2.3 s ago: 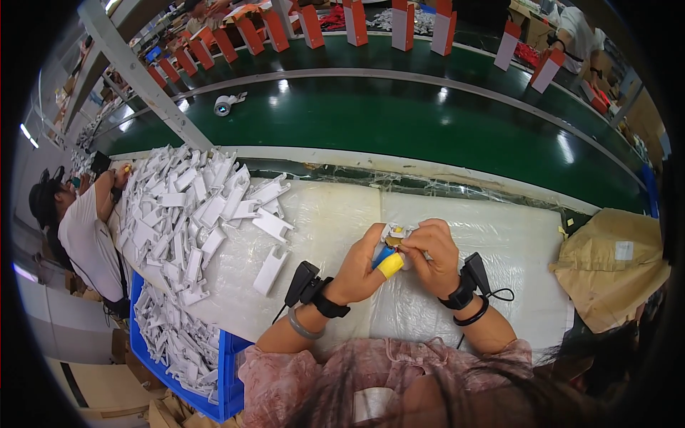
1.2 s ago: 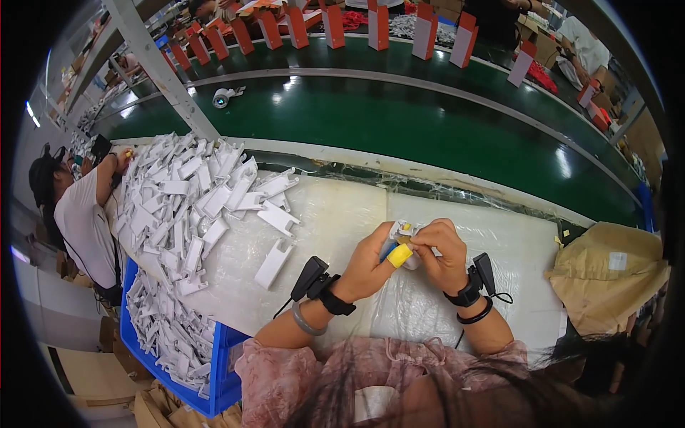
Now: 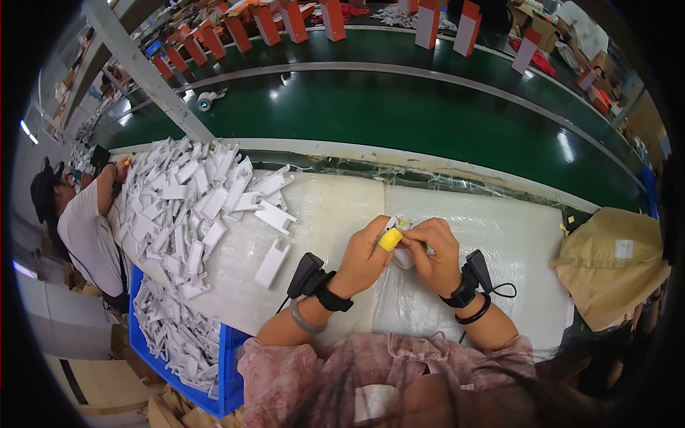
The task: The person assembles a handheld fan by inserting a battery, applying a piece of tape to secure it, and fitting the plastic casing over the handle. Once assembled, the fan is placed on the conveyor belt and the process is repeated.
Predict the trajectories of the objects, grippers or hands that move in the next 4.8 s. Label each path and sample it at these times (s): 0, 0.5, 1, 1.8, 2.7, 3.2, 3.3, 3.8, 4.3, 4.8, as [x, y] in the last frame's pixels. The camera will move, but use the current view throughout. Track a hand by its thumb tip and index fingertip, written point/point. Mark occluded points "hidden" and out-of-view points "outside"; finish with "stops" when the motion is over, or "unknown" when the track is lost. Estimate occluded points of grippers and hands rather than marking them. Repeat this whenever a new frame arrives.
white handheld fan with blue battery: [397, 233] [390, 234] [388, 227] [414, 227] [401, 257] [381, 246] [374, 238] [368, 230] stops
left hand: [394, 233]/[402, 229] [373, 212]/[384, 211] [367, 208]/[378, 205] [391, 241]/[406, 229] [405, 240]/[411, 231] [389, 227]/[392, 212] [379, 218]/[382, 206] [365, 209]/[368, 195] stops
right hand: [408, 240]/[408, 234] [397, 259]/[402, 216] [395, 257]/[405, 203] [443, 215]/[442, 189] [415, 232]/[412, 220] [424, 213]/[413, 204] [423, 214]/[415, 204] [393, 246]/[384, 233] stops

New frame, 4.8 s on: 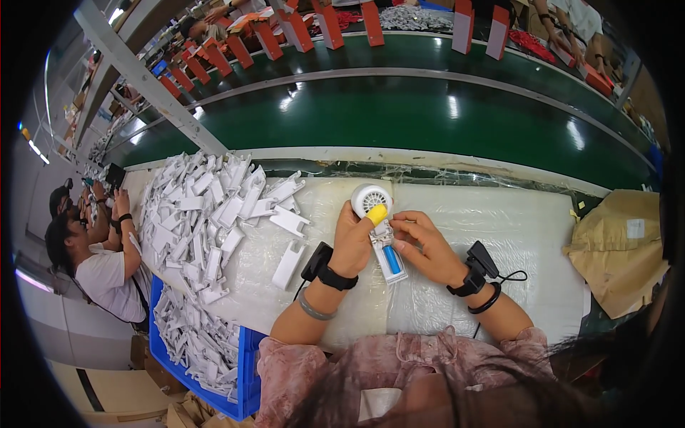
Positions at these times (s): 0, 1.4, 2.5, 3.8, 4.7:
white handheld fan with blue battery: [381, 228] [377, 227] [382, 200] [383, 220] [386, 235]
white plastic handle casing: [288, 264] [288, 264] [285, 273] [433, 210] [427, 231]
left hand: [376, 208]/[373, 196] [373, 209]/[373, 193] [378, 218]/[379, 210] [377, 201]/[375, 188] [385, 217]/[381, 198]
right hand: [400, 245]/[391, 225] [391, 256]/[390, 227] [288, 276]/[283, 258] [435, 247]/[435, 220] [436, 257]/[422, 242]

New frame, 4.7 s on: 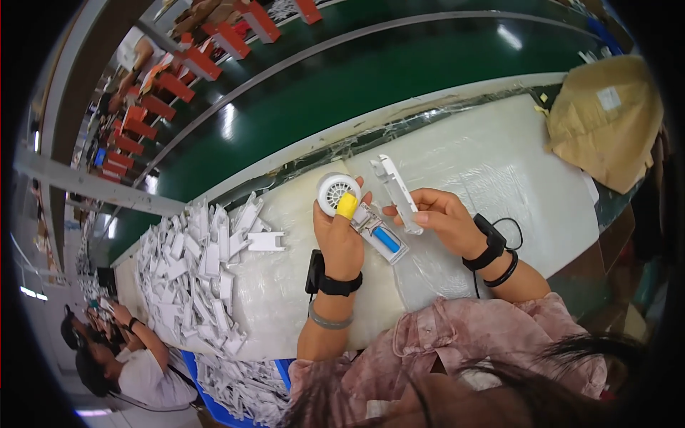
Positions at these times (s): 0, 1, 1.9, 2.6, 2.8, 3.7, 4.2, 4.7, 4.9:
white handheld fan with blue battery: [359, 215] [355, 209] [338, 210] [339, 206] [339, 206] [352, 213] stops
white plastic handle casing: [397, 193] [378, 230] [382, 218] [372, 228] [370, 227] [382, 232] [376, 234] [380, 237] [379, 230]
left hand: [348, 198]/[337, 181] [358, 205]/[341, 187] [324, 197]/[312, 184] [333, 198]/[321, 186] [334, 198]/[320, 185] [349, 207]/[334, 179] [345, 206]/[326, 182] [348, 209]/[329, 182] [342, 206]/[328, 180]
right hand: [415, 215]/[396, 205] [397, 264]/[384, 230] [398, 248]/[397, 219] [387, 252]/[388, 223] [387, 253]/[387, 223] [382, 247]/[377, 232] [382, 241]/[372, 237] [382, 253]/[374, 243] [382, 249]/[384, 209]

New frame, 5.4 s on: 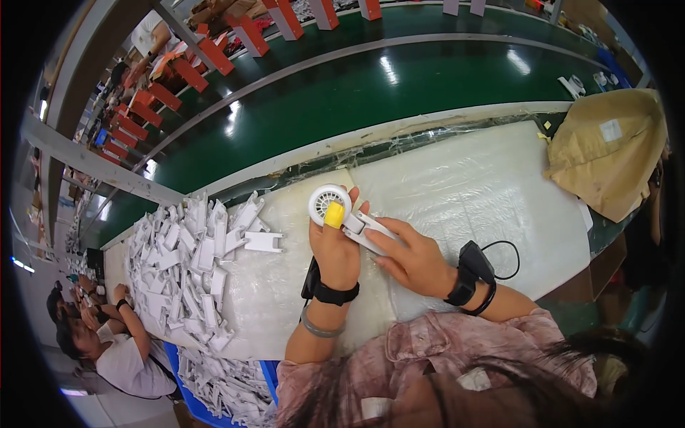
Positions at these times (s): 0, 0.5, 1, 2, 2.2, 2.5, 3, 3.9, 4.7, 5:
white handheld fan with blue battery: [346, 219] [352, 220] [356, 223] [369, 220] [369, 220] [368, 221] [373, 218] [379, 225] [365, 219] [378, 211]
white plastic handle casing: [374, 231] [376, 231] [379, 245] [387, 250] [387, 250] [391, 249] [404, 240] [405, 245] [392, 232] [400, 227]
left hand: [335, 206]/[333, 191] [340, 207]/[339, 191] [347, 210]/[344, 192] [366, 212]/[353, 193] [365, 214]/[351, 188] [362, 211]/[351, 188] [397, 239]/[394, 211] [396, 238]/[391, 196] [382, 226]/[381, 203] [385, 223]/[382, 199]
right hand: [382, 259]/[370, 233] [381, 263]/[373, 228] [388, 256]/[379, 225] [390, 254]/[378, 245] [392, 253]/[379, 245] [394, 254]/[387, 244] [403, 254]/[402, 222] [396, 261]/[405, 229] [404, 249]/[407, 214] [405, 249]/[406, 208]

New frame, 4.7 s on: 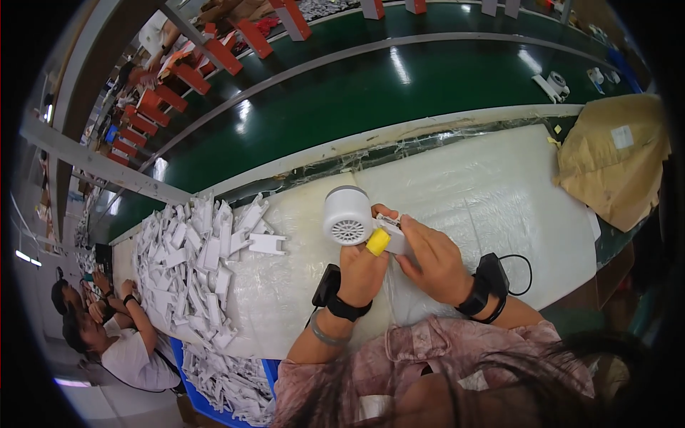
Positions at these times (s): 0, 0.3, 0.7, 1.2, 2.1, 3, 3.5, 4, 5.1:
white handheld fan with blue battery: [364, 225] [379, 216] [387, 202] [386, 202] [394, 206] [396, 204] [387, 205] [373, 206] [375, 202]
white plastic handle casing: [392, 239] [401, 233] [407, 228] [407, 228] [414, 234] [414, 232] [410, 237] [400, 234] [399, 232]
left hand: [381, 233]/[380, 209] [385, 229]/[383, 204] [367, 204]/[381, 190] [366, 204]/[381, 189] [382, 214]/[383, 193] [398, 225]/[377, 188] [389, 218]/[377, 189] [376, 216]/[362, 191] [379, 217]/[359, 187]
right hand: [404, 255]/[407, 221] [406, 255]/[408, 214] [409, 250]/[407, 213] [411, 250]/[409, 213] [414, 251]/[414, 213] [410, 252]/[409, 231] [414, 242]/[408, 247] [408, 245]/[408, 226] [413, 236]/[405, 249]

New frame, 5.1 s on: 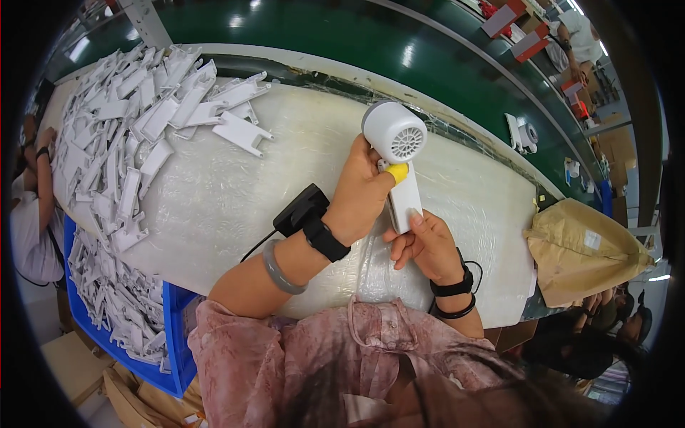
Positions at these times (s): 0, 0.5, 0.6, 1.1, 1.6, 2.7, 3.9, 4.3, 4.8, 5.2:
white handheld fan with blue battery: [398, 156] [406, 159] [406, 158] [419, 172] [398, 164] [376, 181] [375, 183] [383, 182] [389, 185] [391, 173]
white plastic handle casing: [406, 199] [410, 204] [410, 204] [413, 217] [402, 207] [405, 220] [411, 218] [412, 216] [409, 208] [407, 202]
left hand: [400, 174]/[391, 133] [408, 174]/[401, 133] [407, 173]/[401, 132] [418, 191]/[414, 150] [418, 196]/[421, 162] [413, 200]/[408, 178] [410, 206]/[405, 180] [406, 216]/[414, 175] [413, 213]/[415, 179] [387, 160]/[409, 168]
right hand: [417, 210]/[393, 219] [417, 217]/[395, 218] [419, 218]/[396, 218] [403, 235]/[390, 227] [392, 231]/[388, 218] [386, 233]/[400, 208] [402, 236]/[404, 217] [409, 235]/[426, 216] [403, 228]/[427, 202] [407, 227]/[428, 199]

